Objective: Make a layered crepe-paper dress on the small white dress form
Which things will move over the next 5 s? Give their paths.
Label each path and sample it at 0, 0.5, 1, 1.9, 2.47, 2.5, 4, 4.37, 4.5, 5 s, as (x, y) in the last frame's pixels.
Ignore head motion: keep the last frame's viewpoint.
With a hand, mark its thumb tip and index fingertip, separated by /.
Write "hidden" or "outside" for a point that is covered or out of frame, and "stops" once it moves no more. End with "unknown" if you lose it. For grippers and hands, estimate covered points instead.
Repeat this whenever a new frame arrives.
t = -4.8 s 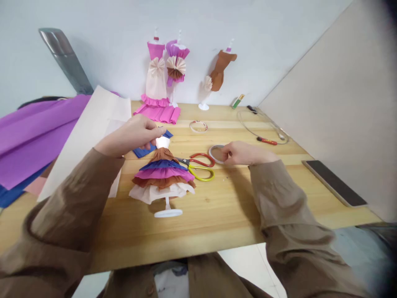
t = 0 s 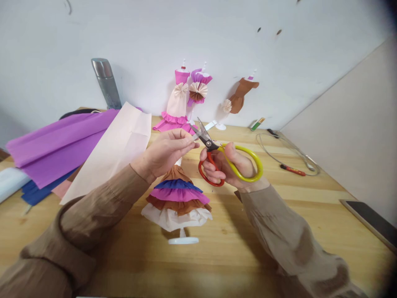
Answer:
white tape roll: (205, 128) (170, 120) (200, 140) (233, 179) (230, 183) (230, 183) (230, 183) hidden hidden hidden
red and yellow scissors: (221, 155) (222, 170) (215, 176) stops
small cut strip of tape: hidden (178, 123) (182, 136) (190, 159) (198, 155) (198, 155) (201, 174) (192, 179) (187, 177) (186, 176)
left hand: (197, 141)/(189, 147) (180, 126)/(170, 133) (191, 141)/(182, 144) (196, 160)/(189, 161) (198, 157)/(191, 161) (197, 158)/(191, 162) (182, 172)/(182, 179) (179, 167)/(176, 173) stops
right hand: (229, 141)/(205, 160) (212, 180)/(211, 172) (226, 146)/(216, 138) (225, 167)/(226, 173) (201, 158)/(206, 164) (201, 158)/(208, 164) (207, 176)/(216, 185) (200, 177)/(204, 187) (196, 177)/(198, 187) (191, 175)/(199, 188)

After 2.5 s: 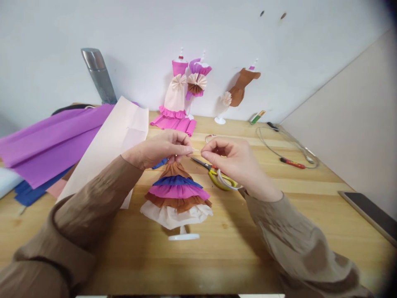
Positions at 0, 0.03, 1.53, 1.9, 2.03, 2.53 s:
small cut strip of tape: (197, 150) (197, 150) (200, 170) (191, 176) (186, 173) (185, 172)
left hand: (197, 153)/(190, 157) (196, 153)/(190, 157) (181, 169)/(181, 176) (177, 163)/(175, 170) (176, 164)/(172, 167) (176, 164)/(173, 167)
right hand: (200, 153)/(206, 159) (200, 153)/(207, 160) (206, 172)/(215, 181) (200, 173)/(204, 183) (195, 173)/(198, 183) (190, 171)/(199, 184)

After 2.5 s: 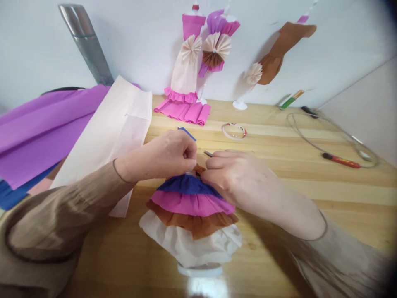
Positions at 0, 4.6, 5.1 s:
small cut strip of tape: (198, 174) (190, 178) (191, 178)
right hand: (205, 172)/(218, 191) (210, 191)/(198, 196) (210, 190)/(193, 186)

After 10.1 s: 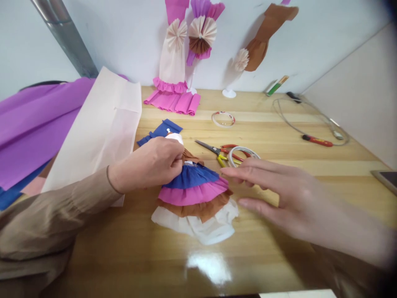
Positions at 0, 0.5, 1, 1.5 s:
left hand: (176, 158)/(169, 167) (175, 153)/(167, 160) (177, 152)/(172, 162) (176, 141)/(181, 143)
right hand: (232, 193)/(215, 171) (234, 221)/(218, 231) (231, 207)/(217, 211) (215, 212)/(207, 222)

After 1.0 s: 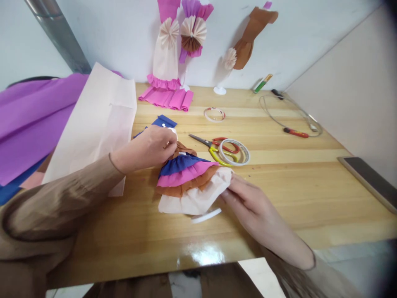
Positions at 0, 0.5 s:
left hand: (173, 145)/(168, 154) (172, 135)/(176, 137)
right hand: (220, 189)/(209, 193) (207, 195)/(201, 204)

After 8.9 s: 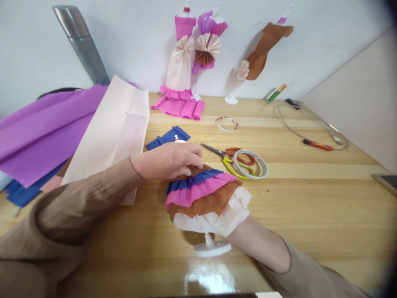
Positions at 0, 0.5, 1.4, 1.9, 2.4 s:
white dress form with tiered paper skirt: (200, 194) (201, 193) (199, 187) (211, 186) (203, 180)
left hand: (194, 170)/(196, 176) (193, 168)/(193, 175) (189, 164)/(195, 171) (247, 240)/(238, 186) (217, 205)/(233, 177)

